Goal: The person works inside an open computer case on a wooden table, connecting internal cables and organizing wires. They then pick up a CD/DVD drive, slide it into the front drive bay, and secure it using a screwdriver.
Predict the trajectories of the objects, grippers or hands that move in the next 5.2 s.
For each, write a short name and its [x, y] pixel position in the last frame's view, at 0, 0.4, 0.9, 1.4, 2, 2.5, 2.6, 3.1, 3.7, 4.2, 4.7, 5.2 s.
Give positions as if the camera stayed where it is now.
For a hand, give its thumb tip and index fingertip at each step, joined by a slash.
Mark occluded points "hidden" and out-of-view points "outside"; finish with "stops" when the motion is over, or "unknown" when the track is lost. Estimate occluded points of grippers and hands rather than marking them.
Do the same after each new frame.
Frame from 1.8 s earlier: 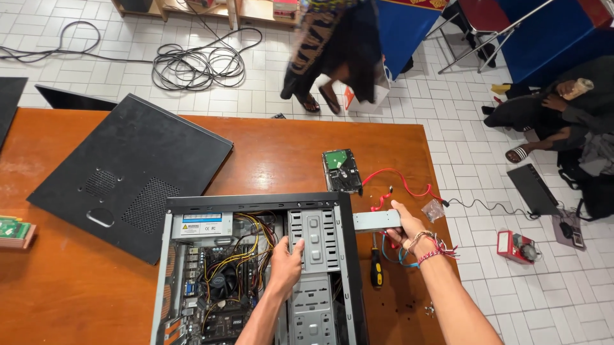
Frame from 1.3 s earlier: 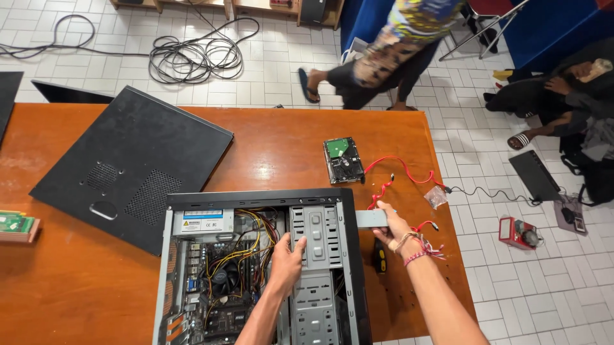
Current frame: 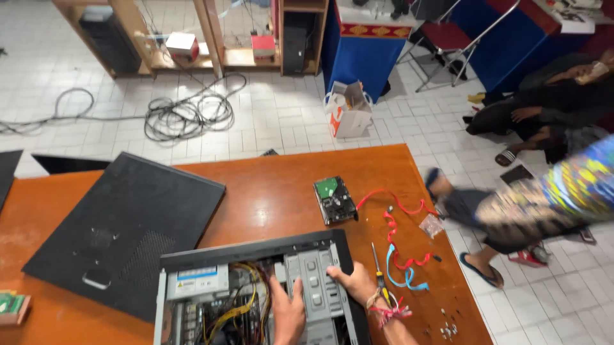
silver CD/DVD drive: [311, 279] [311, 279] [312, 276] hidden hidden hidden hidden hidden hidden hidden [322, 266] [321, 271]
left hand: [297, 281]/[278, 272] [297, 280]/[274, 272] [297, 280]/[273, 269] [296, 270]/[276, 263] [283, 261]/[290, 288] [288, 264]/[291, 281] [287, 264]/[287, 277] [284, 272]/[278, 269] [282, 275]/[285, 273] [280, 273]/[282, 269] [298, 276]/[281, 277] [285, 274]/[283, 269]
right hand: [329, 270]/[334, 271] [330, 267]/[334, 265] [332, 270]/[335, 264] [331, 275]/[336, 264] [332, 273]/[348, 256] [332, 273]/[337, 264] [332, 273]/[338, 259] [332, 274]/[342, 260] [333, 275]/[348, 256] [355, 259]/[350, 248] [355, 271]/[348, 251] [356, 273]/[347, 250]

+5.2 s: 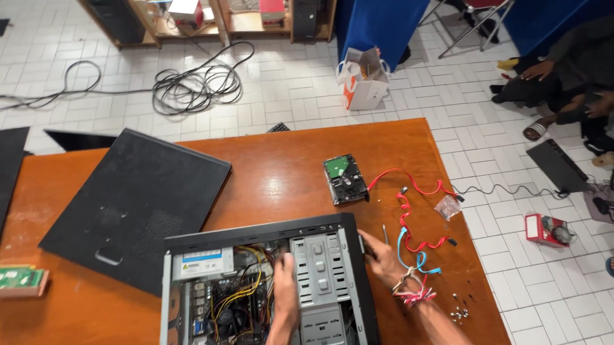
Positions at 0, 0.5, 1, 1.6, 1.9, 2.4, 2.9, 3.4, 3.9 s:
silver CD/DVD drive: [328, 251] [352, 243] [424, 240] [431, 268] [426, 285] [374, 285] [426, 253] [398, 242] [389, 239]
left hand: [290, 255]/[288, 248] [309, 252]/[314, 257] [310, 254]/[289, 248] [344, 288]/[319, 251] [377, 295]/[373, 270] [338, 262]/[353, 288] [282, 262]/[293, 262] [311, 256]/[289, 255] [309, 256]/[304, 258]
right hand: [365, 254]/[356, 230] [368, 252]/[371, 234] [441, 254]/[450, 233] [455, 288]/[466, 260] [453, 301]/[467, 259] [413, 321]/[427, 255] [449, 264]/[444, 242] [412, 254]/[415, 239] [401, 250]/[403, 236]

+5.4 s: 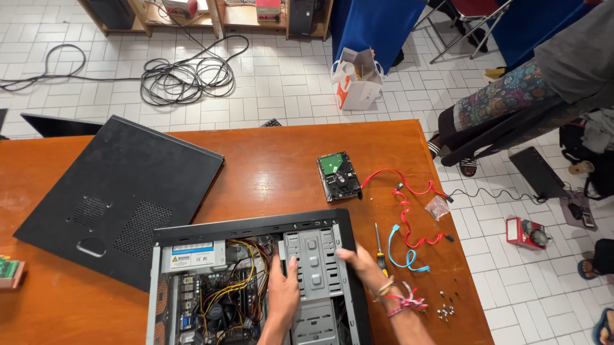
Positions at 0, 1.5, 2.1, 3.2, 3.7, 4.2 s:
small metal screw: hidden hidden hidden hidden [346, 309] [326, 312]
left hand: [292, 258]/[276, 249] [289, 259]/[280, 249] [289, 259]/[278, 248] [284, 267]/[267, 251] [343, 310]/[345, 306] [327, 309]/[327, 312]
right hand: [339, 252]/[334, 240] [330, 257]/[338, 238] [334, 254]/[342, 235] [407, 318]/[407, 316] [354, 314]/[352, 309] [372, 298]/[377, 290]

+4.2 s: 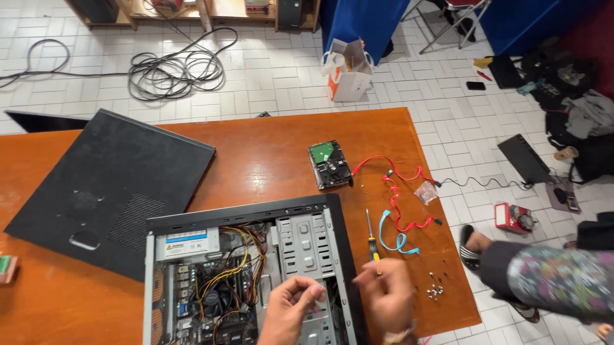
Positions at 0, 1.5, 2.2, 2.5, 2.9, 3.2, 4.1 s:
black and yellow screwdriver: [371, 240] [344, 287] [360, 266] [372, 236] [360, 221] [348, 217] [340, 218]
small metal screw: [318, 290] [295, 264] [316, 244] [326, 222] [324, 225] stops
left hand: [319, 287]/[319, 290] [291, 265]/[294, 257] [302, 249]/[303, 231] [286, 243]/[268, 228] [292, 238]/[265, 222] [279, 233]/[272, 220] [286, 233]/[276, 223]
right hand: [362, 276]/[367, 269] [368, 312]/[365, 289] [382, 292]/[384, 270] [400, 257]/[395, 236] [389, 229]/[376, 218] [380, 213]/[370, 216] [369, 215]/[357, 214]

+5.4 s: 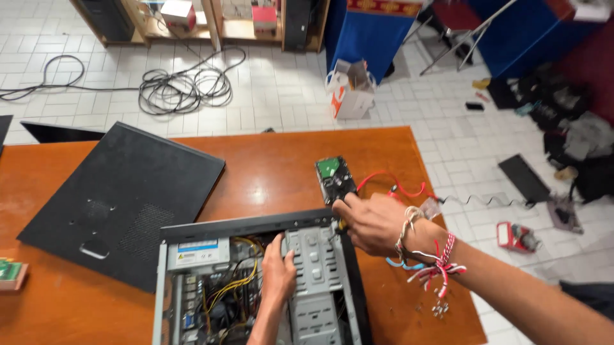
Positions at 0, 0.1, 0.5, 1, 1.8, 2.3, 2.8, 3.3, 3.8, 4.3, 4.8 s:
right hand: [345, 233]/[340, 213] [347, 231]/[343, 215] [334, 227]/[352, 206] [342, 228]/[339, 216] [343, 234]/[341, 217] [349, 227]/[336, 213] [343, 227]/[354, 204] [340, 226]/[346, 204] [335, 229]/[350, 210] [339, 221]/[351, 207] [342, 234]/[346, 215]

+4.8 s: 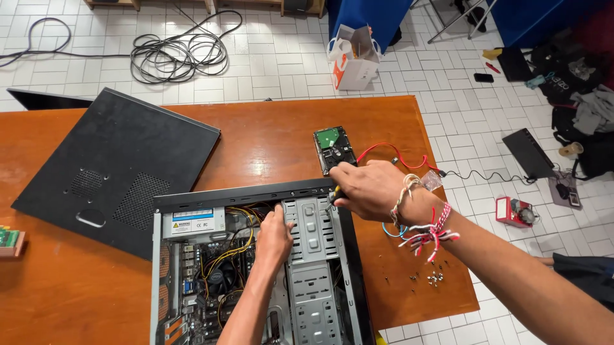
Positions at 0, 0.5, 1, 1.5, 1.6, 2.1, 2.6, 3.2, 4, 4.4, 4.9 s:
black and yellow screwdriver: [336, 193] [333, 191] [333, 189] [348, 194] [351, 193] [407, 203] [374, 253] [395, 198] [350, 189] [347, 190] [343, 191]
right hand: [339, 202]/[344, 183] [354, 202]/[340, 182] [324, 196]/[344, 183] [341, 200]/[348, 182] [338, 194]/[358, 184] [425, 178]/[428, 177] [355, 232]/[346, 203] [399, 175]/[402, 165] [354, 186]/[360, 181] [350, 188]/[355, 184] [346, 190]/[345, 186]

